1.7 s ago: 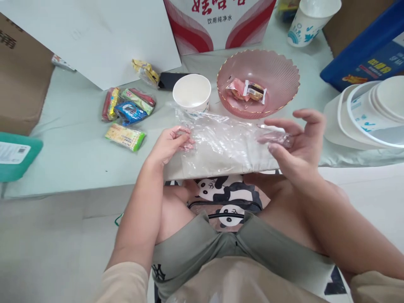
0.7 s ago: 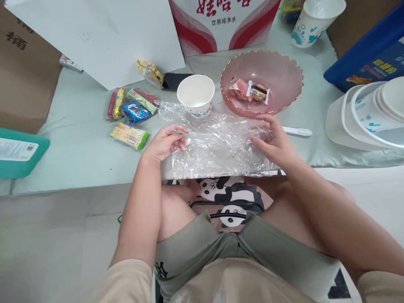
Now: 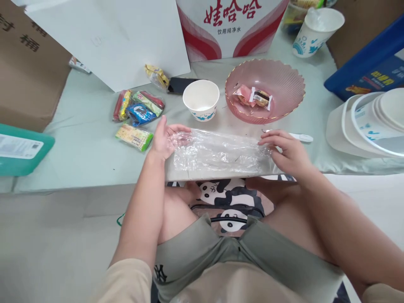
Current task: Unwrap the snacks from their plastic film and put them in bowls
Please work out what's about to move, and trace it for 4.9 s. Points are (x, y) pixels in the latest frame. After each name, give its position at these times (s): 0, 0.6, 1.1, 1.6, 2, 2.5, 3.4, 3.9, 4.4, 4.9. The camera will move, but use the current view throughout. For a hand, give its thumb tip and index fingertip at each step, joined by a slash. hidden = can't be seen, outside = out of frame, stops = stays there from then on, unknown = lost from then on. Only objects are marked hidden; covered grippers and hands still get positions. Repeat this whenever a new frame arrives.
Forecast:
clear plastic film sheet: (220, 154) (214, 165) (240, 147) (238, 146) (237, 152) (234, 153) (231, 147) (243, 152) (231, 160) (236, 145)
left hand: (182, 123)/(187, 132) (196, 165)/(208, 145) (216, 140)/(217, 134) (230, 144)/(220, 145) (225, 142)/(223, 138) (217, 144)/(221, 143) (222, 144)/(217, 120) (219, 139)/(219, 142) (223, 156)/(227, 135) (232, 147)/(231, 140)
right hand: (270, 153)/(260, 149) (223, 160)/(219, 145) (240, 138)/(239, 139) (246, 133)/(240, 134) (256, 134)/(256, 133) (268, 128)/(251, 127) (242, 146)/(244, 145) (259, 140)/(254, 142) (234, 163)/(234, 156) (235, 142)/(234, 134)

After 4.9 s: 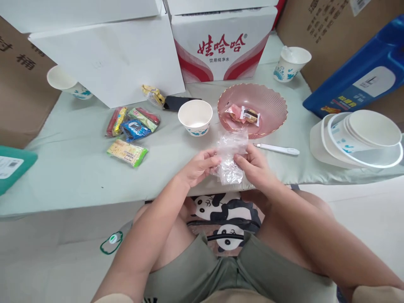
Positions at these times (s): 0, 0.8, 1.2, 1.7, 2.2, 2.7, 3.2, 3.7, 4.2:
clear plastic film sheet: (231, 158) (226, 168) (233, 151) (219, 138) (208, 129) (200, 122) stops
clear plastic film sheet: (157, 100) (157, 100) (157, 100) (157, 100) (157, 100) (155, 102) (211, 134) (220, 152) (226, 156)
pair of yellow snack packets: (154, 96) (154, 96) (154, 96) (154, 96) (154, 96) (150, 98) (203, 131) (220, 148) (224, 152)
white utility knife: (278, 149) (278, 149) (278, 149) (278, 149) (278, 149) (278, 149) (278, 149) (270, 146) (245, 159)
left hand: (227, 161)/(226, 153) (225, 170)/(222, 164) (197, 145)/(195, 141) (175, 131)/(175, 131) (163, 125)/(165, 127) (161, 129)/(162, 130) (188, 137)/(189, 123) (223, 160)/(218, 142) (229, 163)/(223, 141)
right hand: (231, 156)/(229, 148) (224, 170)/(231, 162) (231, 145)/(236, 151) (193, 114)/(192, 120) (190, 123)/(195, 131) (152, 104)/(147, 92) (203, 142)/(208, 124) (270, 151)/(269, 145) (245, 162)/(237, 165)

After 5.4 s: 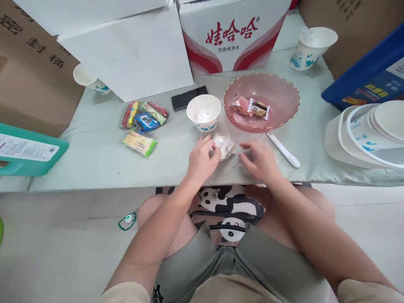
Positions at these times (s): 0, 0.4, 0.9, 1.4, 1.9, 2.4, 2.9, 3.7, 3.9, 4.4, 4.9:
clear plastic film sheet: (223, 146) (208, 140) (209, 149) (217, 154) (220, 153) (219, 170) (216, 174) (210, 169) (213, 169) (216, 164) (209, 163)
pair of yellow snack packets: (223, 146) (229, 147) (229, 159) (221, 155) (222, 152) (221, 155) (219, 151) (230, 148) (235, 144) (262, 101) (262, 113)
left hand: (219, 147)/(217, 152) (193, 137)/(194, 139) (188, 150)/(189, 155) (179, 143)/(178, 145) (190, 145)/(188, 141) (206, 170)/(205, 153) (205, 165)/(207, 154) (186, 141)/(186, 143) (187, 140)/(187, 143) (186, 139)/(188, 143) (181, 131)/(184, 136)
right hand: (242, 153)/(241, 145) (231, 158)/(236, 154) (235, 157)/(234, 156) (263, 151)/(257, 149) (255, 149)/(251, 152) (244, 162)/(246, 163) (224, 165)/(212, 146) (230, 159)/(231, 145) (233, 154)/(239, 142) (261, 121)/(270, 103) (241, 148)/(241, 150)

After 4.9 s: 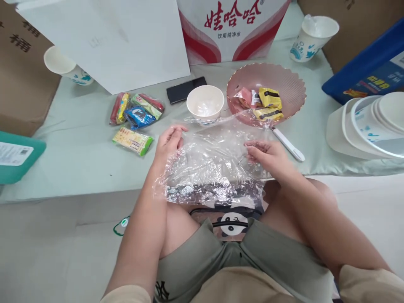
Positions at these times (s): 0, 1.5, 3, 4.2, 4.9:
clear plastic film sheet: (213, 160) (228, 151) (227, 157) (232, 149) (231, 147)
left hand: (183, 125)/(186, 131) (196, 138)/(194, 133) (191, 118)/(190, 120) (229, 141)/(222, 138) (231, 142)/(227, 141)
right hand: (248, 143)/(246, 145) (272, 143)/(260, 135) (237, 175)/(236, 172) (242, 146)/(245, 148) (239, 150)/(242, 147)

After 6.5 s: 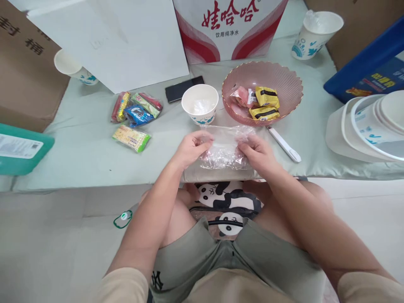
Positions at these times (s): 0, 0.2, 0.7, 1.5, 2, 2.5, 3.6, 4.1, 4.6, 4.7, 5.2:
clear plastic film sheet: (224, 149) (224, 149) (221, 155) (226, 152) (201, 98) hidden (203, 106) stops
white utility knife: (284, 145) (284, 145) (284, 145) (284, 145) (284, 145) (284, 145) (284, 145) (286, 140) (268, 162) (264, 163) (252, 184)
red and green snack sticks: (148, 104) (148, 104) (148, 104) (148, 104) (148, 104) (148, 104) (170, 114) (212, 141) (226, 143) (226, 144) (218, 142)
clear plastic film sheet: (150, 104) (150, 104) (150, 104) (150, 104) (150, 104) (150, 104) (168, 112) (212, 140) (224, 142) (225, 142) (214, 141)
left hand: (216, 147)/(214, 141) (203, 136)/(205, 140) (210, 151)/(217, 138) (220, 153)/(225, 143) (179, 113)/(179, 114) (163, 105)/(163, 110) (152, 123)/(171, 121) (214, 154)/(218, 138) (231, 151)/(230, 138) (229, 147)/(230, 141) (213, 141)/(218, 133)
right hand: (233, 144)/(235, 144) (240, 148)/(237, 146) (224, 164)/(220, 158) (224, 157)/(228, 147) (205, 92)/(196, 81) (175, 73)/(191, 85) (183, 152)/(171, 136) (284, 143)/(285, 142) (260, 167)/(257, 171) (257, 160)/(250, 171) (249, 186)/(250, 195)

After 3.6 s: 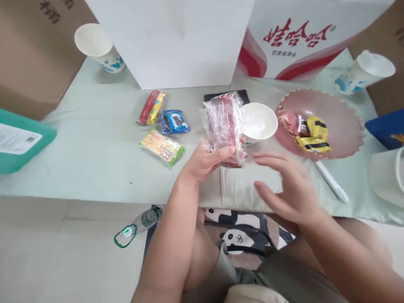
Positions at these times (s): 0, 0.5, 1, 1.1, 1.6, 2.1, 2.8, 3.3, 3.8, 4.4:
white utility knife: (331, 181) (334, 174) (345, 206) (350, 210) (320, 226) (361, 197) (373, 211) stops
red and green snack sticks: (225, 129) (260, 164) (274, 169) (274, 169) (265, 166) (275, 182) (274, 189) (277, 204) (281, 199) (257, 194)
clear plastic film sheet: (223, 126) (261, 163) (273, 167) (273, 167) (262, 164) (271, 180) (273, 184) (275, 197) (267, 168) (262, 172)
left hand: (240, 149)/(240, 142) (287, 188)/(276, 165) (296, 185)/(285, 165) (292, 179)/(284, 168) (266, 166)/(270, 157) (266, 183)/(254, 158) (224, 173)/(221, 179) (237, 180)/(235, 182) (244, 142)/(235, 148) (237, 147)/(233, 149)
right hand: (254, 183)/(250, 164) (331, 176)/(327, 173) (326, 207)/(315, 208) (328, 201)/(314, 209) (302, 222)/(302, 233) (318, 184)/(320, 170) (331, 197)/(318, 197) (322, 199)/(316, 196) (337, 187)/(326, 173) (266, 208)/(261, 184)

